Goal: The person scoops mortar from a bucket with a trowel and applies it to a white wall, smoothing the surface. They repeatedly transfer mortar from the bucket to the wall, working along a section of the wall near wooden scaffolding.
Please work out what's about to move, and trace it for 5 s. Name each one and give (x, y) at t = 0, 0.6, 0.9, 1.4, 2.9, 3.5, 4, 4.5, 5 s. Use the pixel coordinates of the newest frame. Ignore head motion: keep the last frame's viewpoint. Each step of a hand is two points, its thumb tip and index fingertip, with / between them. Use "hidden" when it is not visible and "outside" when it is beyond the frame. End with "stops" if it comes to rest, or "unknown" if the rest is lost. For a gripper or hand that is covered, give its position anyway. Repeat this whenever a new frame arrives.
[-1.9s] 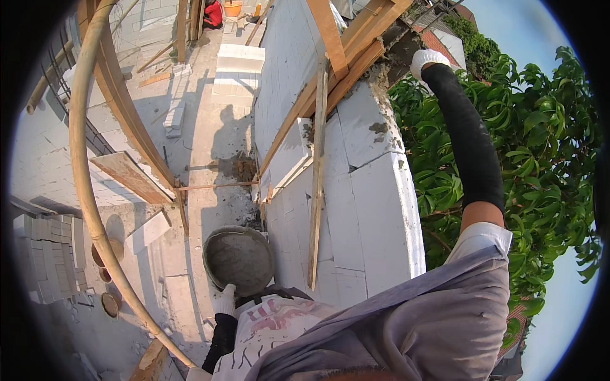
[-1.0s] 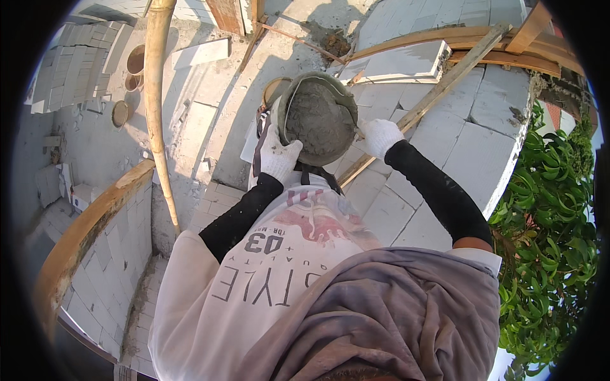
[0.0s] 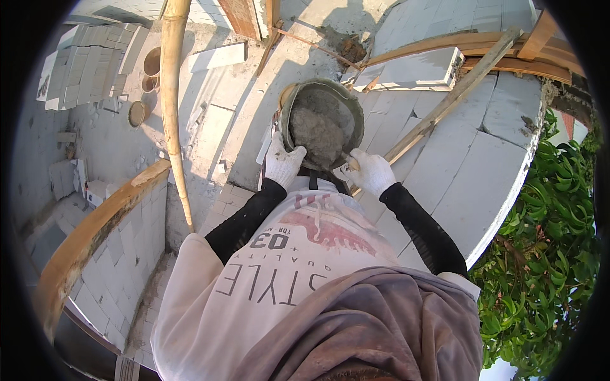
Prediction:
mortar bucket: (321, 125) (322, 122) (336, 120) (315, 124) (323, 127) (332, 123) (333, 113) (318, 118) (329, 112)
wooden-handled trowel: (329, 143) (363, 145) (496, 173) (580, 105) (332, 146) (347, 136) (537, 174) (578, 97) (476, 85)
left hand: (300, 149)/(289, 139) (302, 139)/(298, 129) (309, 132)/(306, 120) (291, 140)/(286, 127) (304, 151)/(289, 139) (303, 142)/(297, 131) (304, 124)/(300, 115) (296, 136)/(289, 126) (305, 131)/(299, 120)
right hand: (347, 169)/(355, 158) (383, 187)/(394, 177) (498, 233)/(494, 231) (576, 122)/(578, 129) (346, 165)/(351, 155) (370, 172)/(378, 161) (542, 229)/(531, 232) (573, 119)/(576, 121) (496, 151)/(508, 143)

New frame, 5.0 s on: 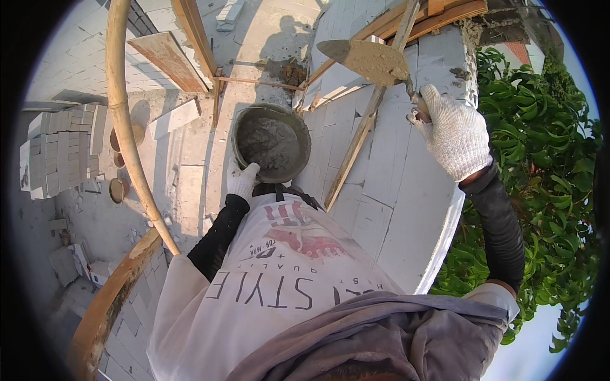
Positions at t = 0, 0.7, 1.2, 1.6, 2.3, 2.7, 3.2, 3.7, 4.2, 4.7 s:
mortar bucket: (272, 143) (267, 156) (266, 149) (266, 141) (262, 146) (264, 140) (275, 146) (274, 148) (267, 152) (270, 151)
wooden-handled trowel: (376, 63) (275, 156) (274, 164) (307, 138) (505, 26) (537, 43) (300, 138) (286, 126) (280, 153) (276, 168)
left hand: (255, 167)/(248, 159) (257, 187)/(245, 176) (250, 176)/(242, 170) (250, 163)/(244, 154) (245, 169)/(238, 159) (248, 160)/(241, 155) (257, 170)/(250, 161) (257, 172)/(250, 162) (255, 182)/(246, 173) (254, 179)/(238, 166)
right hand: (423, 114)/(431, 100) (292, 167)/(295, 158) (295, 178)/(303, 171) (336, 176)/(342, 168) (511, 42)/(516, 48) (538, 81)/(547, 84) (315, 154)/(319, 152) (308, 139)/(309, 133) (299, 171)/(300, 160) (295, 182)/(300, 173)

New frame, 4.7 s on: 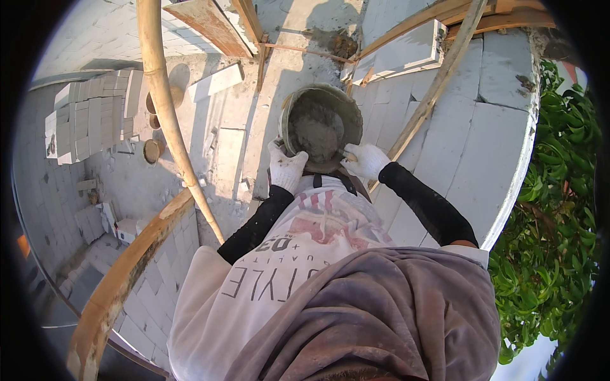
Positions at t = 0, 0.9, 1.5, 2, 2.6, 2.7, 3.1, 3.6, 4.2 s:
mortar bucket: (321, 128) (331, 120) (319, 124) (318, 118) (319, 122) (319, 121) (318, 115) (310, 113) (318, 114)
wooden-handled trowel: (326, 145) (412, 129) hidden (582, 100) (550, 54) (545, 57) (547, 56) (547, 64) (572, 102)
left hand: (302, 154)/(286, 139) (309, 134)/(305, 117) (301, 145)/(293, 128) (301, 140)/(292, 123) (301, 142)/(294, 125) (300, 141)/(294, 124) (294, 138)/(290, 122) (285, 133)/(283, 120) (295, 131)/(294, 120)
right hand: (345, 163)/(350, 153) (441, 186)/(440, 178) unknown

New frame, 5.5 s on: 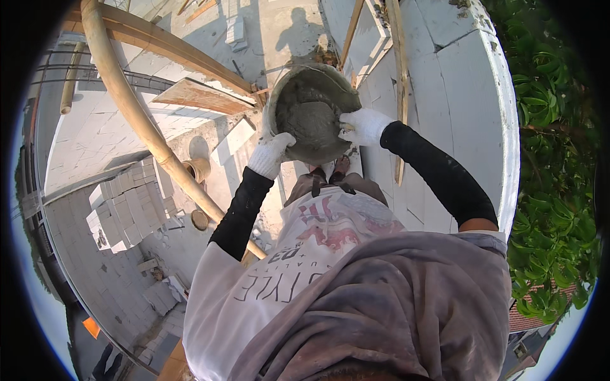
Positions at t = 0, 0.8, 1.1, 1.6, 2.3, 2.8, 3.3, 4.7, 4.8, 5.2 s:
mortar bucket: (312, 113) (331, 114) (341, 107) (266, 124) (294, 112) (337, 73) (310, 78) (342, 76) (337, 83) (271, 126)
wooden-handled trowel: (324, 120) (338, 127) (408, 78) hidden hidden (363, 63) (337, 60) (408, 46) (454, 18) hidden
left hand: (290, 143)/(289, 126) (305, 138)/(307, 134) (313, 127)/(315, 128) (263, 151)/(264, 146) (284, 135)/(288, 132) (317, 105)/(321, 99) (297, 106)/(275, 78) (315, 106)/(322, 101) (309, 110)/(318, 105) (265, 150)/(269, 143)
right hand: (343, 135)/(347, 125) (365, 161)/(373, 161) (455, 131)/(449, 134) unknown

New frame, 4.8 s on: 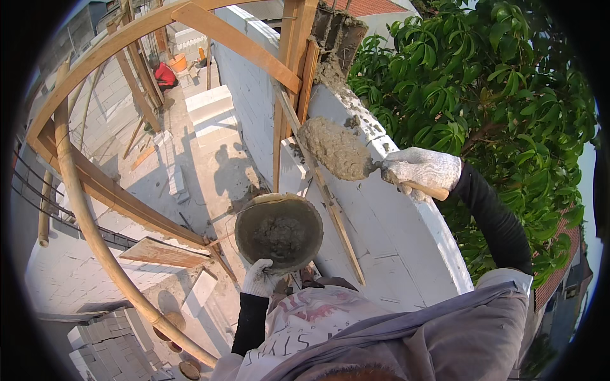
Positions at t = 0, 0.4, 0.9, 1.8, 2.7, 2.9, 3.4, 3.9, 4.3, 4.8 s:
mortar bucket: (278, 233) (236, 281) (238, 280) (272, 236) (249, 221) (244, 219) (252, 230) (285, 220) (302, 222) (238, 265)
wooden-handled trowel: (345, 154) (390, 2) outside (288, 216) (256, 203) (258, 213) (258, 250) (287, 233) (348, 196) (399, 6)
left hand: (265, 263)/(270, 256) (239, 303)/(239, 296) (241, 306)/(241, 302) (253, 259)/(253, 250) (239, 253)/(214, 220) (234, 250)/(206, 220) (239, 268)/(216, 232) (275, 251)/(265, 234) (283, 250)/(286, 246) (239, 286)/(238, 279)
right hand: (394, 166)/(385, 172) (414, 10)/(423, 23) (374, 3)/outside (298, 236)/(299, 230) (282, 210)/(276, 199) (281, 220)/(276, 209) (284, 262)/(280, 257) (322, 253)/(318, 253) (402, 209)/(386, 215) (419, 15)/(421, 28)

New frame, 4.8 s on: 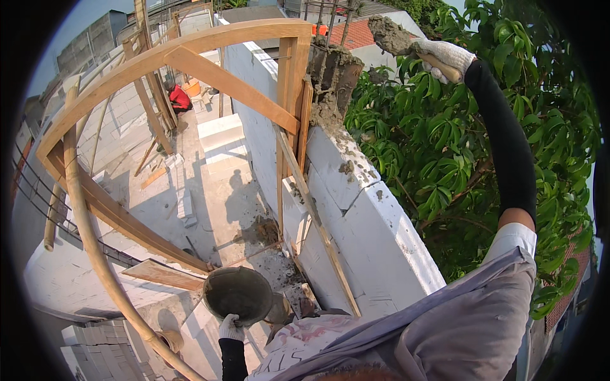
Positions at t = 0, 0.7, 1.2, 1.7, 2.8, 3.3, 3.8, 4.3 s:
mortar bucket: (237, 295) (239, 307) (238, 307) (237, 303) (236, 314) (238, 312) (246, 303) (252, 271)
wooden-handled trowel: (397, 39) (355, 52) (347, 42) (351, 44) (362, 132) (346, 97) (352, 115) (256, 275)
left hand: (236, 315)/(235, 308) (238, 329)/(239, 326) (242, 331)/(241, 325) (235, 323)/(232, 322) (237, 332)/(234, 334) (238, 333)/(236, 332) (243, 324)/(243, 322) (239, 298)/(235, 284)
right hand: (418, 48)/(422, 62) (364, 57)/(377, 61) (361, 48)/(369, 47) (373, 56)/(379, 50) (393, 172)/(397, 155) (366, 111)/(367, 110) (369, 152)/(376, 141) (282, 288)/(279, 279)

